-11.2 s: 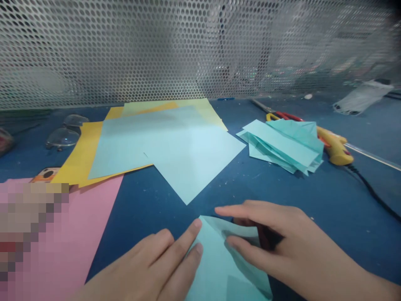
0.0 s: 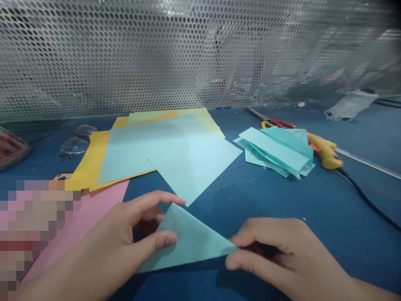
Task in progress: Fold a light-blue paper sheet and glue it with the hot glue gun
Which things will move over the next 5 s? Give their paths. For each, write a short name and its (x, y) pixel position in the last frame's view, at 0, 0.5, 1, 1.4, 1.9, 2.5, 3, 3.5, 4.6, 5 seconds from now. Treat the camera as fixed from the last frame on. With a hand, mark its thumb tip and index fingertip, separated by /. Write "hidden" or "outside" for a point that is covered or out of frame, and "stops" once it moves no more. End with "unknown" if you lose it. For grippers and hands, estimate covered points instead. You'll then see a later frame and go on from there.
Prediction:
folded light-blue paper triangle: (185, 241) (190, 233) (190, 233) (190, 239) (200, 202) (196, 233) (199, 253) (192, 248) (209, 264) (206, 263)
left hand: (180, 223)/(181, 200) (180, 224)/(175, 225) (187, 208)/(177, 204) (190, 210)/(181, 211) (181, 220)/(167, 247) (195, 229)/(182, 225) (200, 270)/(195, 243) unknown
right hand: (215, 255)/(220, 265) (218, 241)/(225, 246) (222, 236)/(233, 261) (221, 251)/(238, 272) (225, 208)/(249, 227) (220, 234)/(248, 266) (212, 274)/outside (220, 255)/outside (231, 241)/(224, 252) (236, 244)/(205, 265)

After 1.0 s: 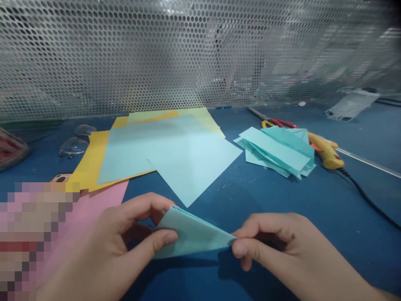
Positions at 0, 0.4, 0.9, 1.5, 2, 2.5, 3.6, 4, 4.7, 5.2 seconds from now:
folded light-blue paper triangle: (190, 234) (190, 240) (199, 203) (196, 235) (199, 255) (192, 249) (208, 265) (206, 265) (205, 263) (209, 264)
left hand: (186, 209)/(177, 205) (190, 211)/(181, 212) (181, 221)/(166, 248) (195, 230)/(182, 226) (200, 272)/(195, 245) unknown
right hand: (222, 237)/(234, 262) (221, 253)/(238, 274) (225, 209)/(249, 228) (220, 235)/(248, 267) (212, 276)/outside (220, 256)/outside (231, 242)/(224, 253) (236, 245)/(205, 267) (230, 261)/(216, 268) (228, 233)/(208, 248)

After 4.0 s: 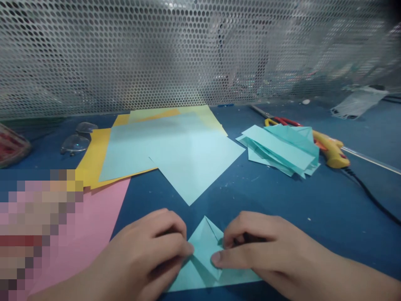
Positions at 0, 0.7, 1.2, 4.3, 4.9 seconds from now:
folded light-blue paper triangle: (208, 263) (208, 261) (211, 263) (216, 256) (205, 233)
left hand: (175, 246)/(190, 263) (171, 256)/(191, 262) (182, 238)/(189, 257) unknown
right hand: (239, 244)/(208, 265) (234, 261)/(219, 266) (231, 232)/(210, 246) (276, 240)/(253, 257) (321, 137)/(326, 133)

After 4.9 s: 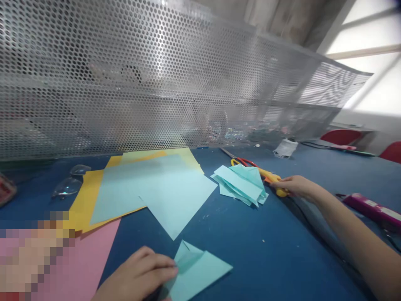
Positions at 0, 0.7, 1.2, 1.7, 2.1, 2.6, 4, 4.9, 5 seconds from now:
folded light-blue paper triangle: (188, 263) (182, 249) (180, 255) stops
yellow hot glue gun: (274, 181) (269, 170) (222, 222) (218, 226) (218, 228) (229, 229) (216, 232) (218, 225) (219, 222)
right hand: (267, 176)/(270, 173) (252, 184)/(249, 179) (212, 229)/(220, 228) (206, 231)/(215, 229) (223, 230)/(219, 231) (225, 226)/(228, 230) (215, 230)/(216, 231) (219, 221)/(220, 225) (219, 221)/(221, 226)

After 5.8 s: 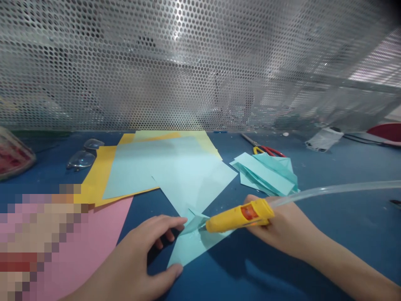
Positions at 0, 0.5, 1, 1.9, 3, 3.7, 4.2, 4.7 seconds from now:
yellow hot glue gun: (242, 217) (251, 223) (250, 213) (252, 225) (242, 232) (252, 206) (288, 193) (317, 182)
left hand: (174, 263)/(184, 227) (174, 260)/(185, 226) (174, 262)/(185, 226) (174, 260)/(187, 226) (173, 260)/(187, 225) (174, 261)/(186, 222) (171, 259)/(189, 220) (172, 256)/(193, 239)
right hand: (248, 213)/(244, 216) (239, 217)/(247, 218) (244, 210)/(246, 214) (243, 220)/(253, 226) (230, 225)/(238, 220) (247, 204)/(249, 196) unknown

